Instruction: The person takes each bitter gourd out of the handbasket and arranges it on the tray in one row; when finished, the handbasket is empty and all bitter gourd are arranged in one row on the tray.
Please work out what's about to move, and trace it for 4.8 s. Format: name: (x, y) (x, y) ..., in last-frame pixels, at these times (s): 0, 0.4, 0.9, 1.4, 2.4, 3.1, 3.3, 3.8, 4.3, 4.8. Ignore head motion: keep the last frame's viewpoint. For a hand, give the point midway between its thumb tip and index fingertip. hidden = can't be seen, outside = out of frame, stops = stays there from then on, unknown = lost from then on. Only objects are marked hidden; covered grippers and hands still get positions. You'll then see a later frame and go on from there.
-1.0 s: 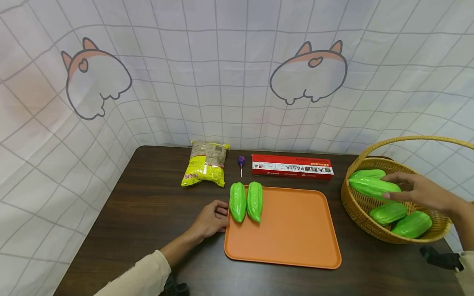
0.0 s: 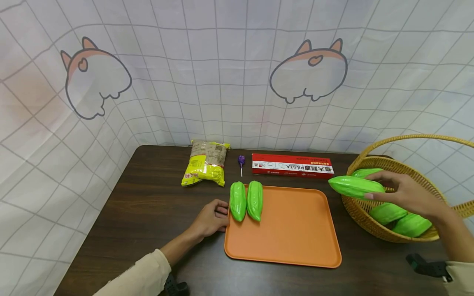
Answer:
green bitter gourd: (357, 187) (346, 188) (338, 190) (329, 192) (312, 197) (307, 203) (305, 203) (301, 204) (298, 206) (291, 206)
right hand: (360, 187) (350, 185) (339, 183) (331, 184) (314, 185) (306, 187) (305, 188) (301, 188) (297, 188) (289, 187)

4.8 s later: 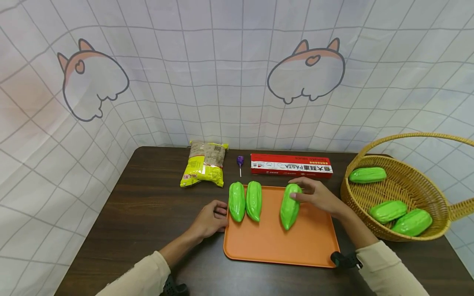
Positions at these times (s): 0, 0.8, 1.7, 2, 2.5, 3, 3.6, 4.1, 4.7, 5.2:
green bitter gourd: (290, 206) (281, 207) (271, 204) (270, 205) (273, 205) (272, 204) stops
right hand: (288, 187) (278, 187) (267, 186) (267, 188) stops

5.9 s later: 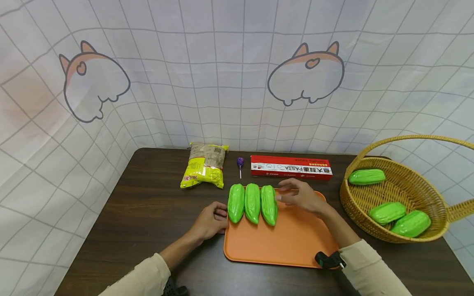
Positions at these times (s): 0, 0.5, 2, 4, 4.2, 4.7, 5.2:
right hand: (277, 189) (288, 187) (351, 176) (368, 168) (367, 169) (365, 168) (363, 169)

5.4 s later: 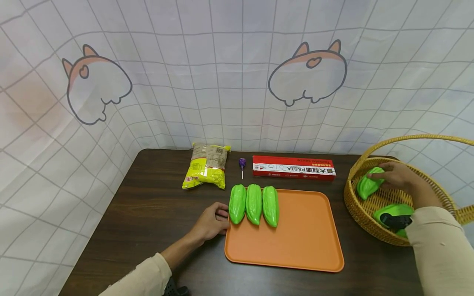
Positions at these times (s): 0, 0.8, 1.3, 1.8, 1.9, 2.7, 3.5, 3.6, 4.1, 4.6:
green bitter gourd: (370, 183) (377, 184) (379, 183) (380, 181) (380, 181) (380, 185) (373, 195) (372, 196) (366, 199) (358, 202)
right hand: (368, 170) (373, 168) (375, 166) (376, 164) (376, 165) (376, 168) (368, 176) (368, 177) (363, 179) (353, 181)

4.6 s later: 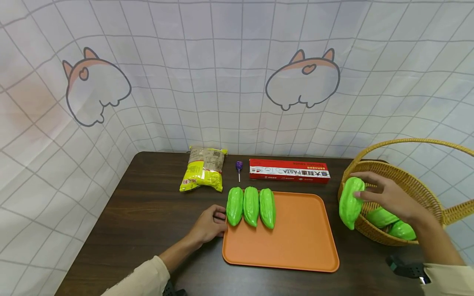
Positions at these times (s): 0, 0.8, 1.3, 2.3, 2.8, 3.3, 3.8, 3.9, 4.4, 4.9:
green bitter gourd: (352, 202) (339, 204) (330, 206) (318, 209) (313, 211) (308, 212) (304, 213) (303, 213) (298, 214) (295, 214)
right hand: (347, 183) (335, 184) (326, 188) (313, 190) (307, 191) (303, 192) (299, 194) (298, 194) (293, 195) (290, 194)

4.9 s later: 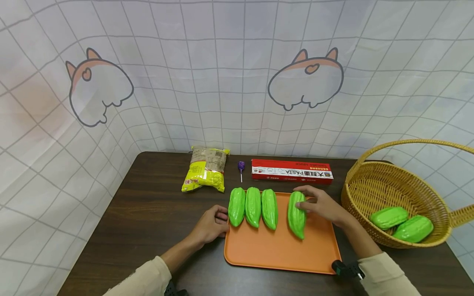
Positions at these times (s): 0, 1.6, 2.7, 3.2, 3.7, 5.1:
green bitter gourd: (297, 215) (286, 210) stops
right hand: (292, 195) (284, 193) (285, 192) (286, 193) (285, 194) (301, 190)

